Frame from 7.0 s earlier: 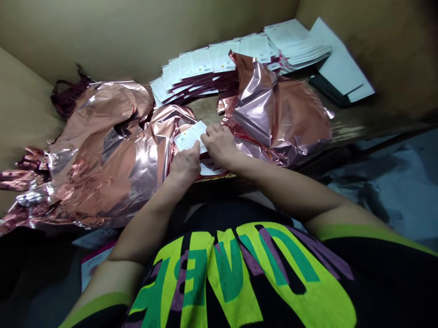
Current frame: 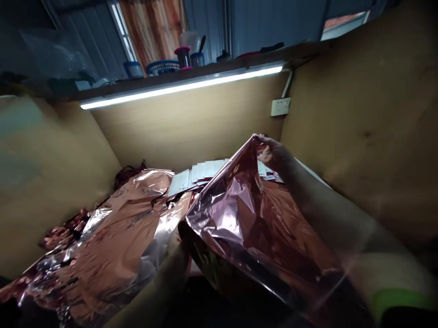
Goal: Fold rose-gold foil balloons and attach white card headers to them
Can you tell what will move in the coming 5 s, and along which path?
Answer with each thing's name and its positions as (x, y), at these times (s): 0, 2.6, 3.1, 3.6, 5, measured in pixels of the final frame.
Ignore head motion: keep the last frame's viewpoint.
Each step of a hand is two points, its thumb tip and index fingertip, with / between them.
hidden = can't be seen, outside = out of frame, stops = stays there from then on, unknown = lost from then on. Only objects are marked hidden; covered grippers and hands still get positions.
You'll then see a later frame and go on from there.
rose-gold foil balloon: (250, 223) (228, 250) (204, 244) (202, 248) (236, 266)
left hand: (196, 227)/(196, 221) (219, 234)/(214, 218) unknown

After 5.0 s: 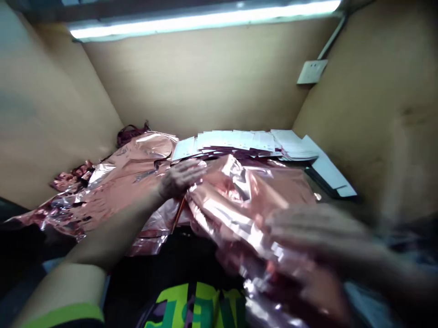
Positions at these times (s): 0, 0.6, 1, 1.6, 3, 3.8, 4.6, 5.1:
rose-gold foil balloon: (236, 219) (227, 214) (225, 208) (227, 196) (226, 205) (231, 204) (225, 215) (219, 198)
left hand: (197, 179)/(203, 173) (198, 212)/(211, 208) (196, 217)/(204, 217) (208, 231)/(216, 211) (202, 195)/(197, 198) (220, 218)/(215, 194) (216, 229)/(223, 224) (208, 216)/(211, 219)

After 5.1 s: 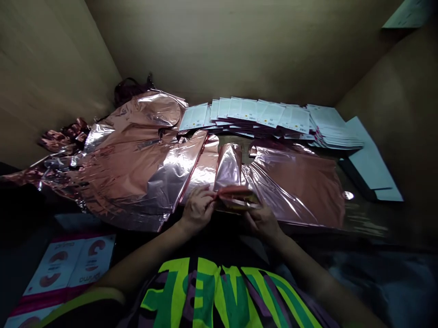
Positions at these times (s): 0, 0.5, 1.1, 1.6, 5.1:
rose-gold foil balloon: (231, 182) (233, 204) (242, 187) (241, 187) (259, 212)
left hand: (216, 201)/(218, 203) (217, 221)/(216, 217) (235, 187)/(230, 188) (241, 190)/(229, 192) (226, 160)/(232, 133)
right hand: (241, 209)/(236, 208) (235, 216)/(223, 206) (248, 199)/(251, 189) (243, 192)/(245, 177) (267, 208)/(264, 208)

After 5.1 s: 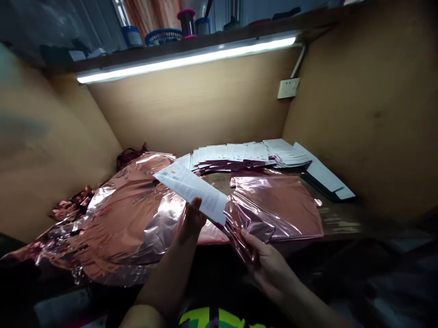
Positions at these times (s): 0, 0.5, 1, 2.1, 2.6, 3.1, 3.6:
white card balloon packet: (194, 190) (209, 200) (221, 208) (213, 227) (215, 228) (215, 228) (213, 221)
right hand: (244, 227)/(242, 227) (234, 245)/(234, 264) (208, 247)/(212, 223) (229, 236)/(223, 227) (229, 231)/(223, 217) (228, 234)/(223, 212) (235, 242)/(231, 241)

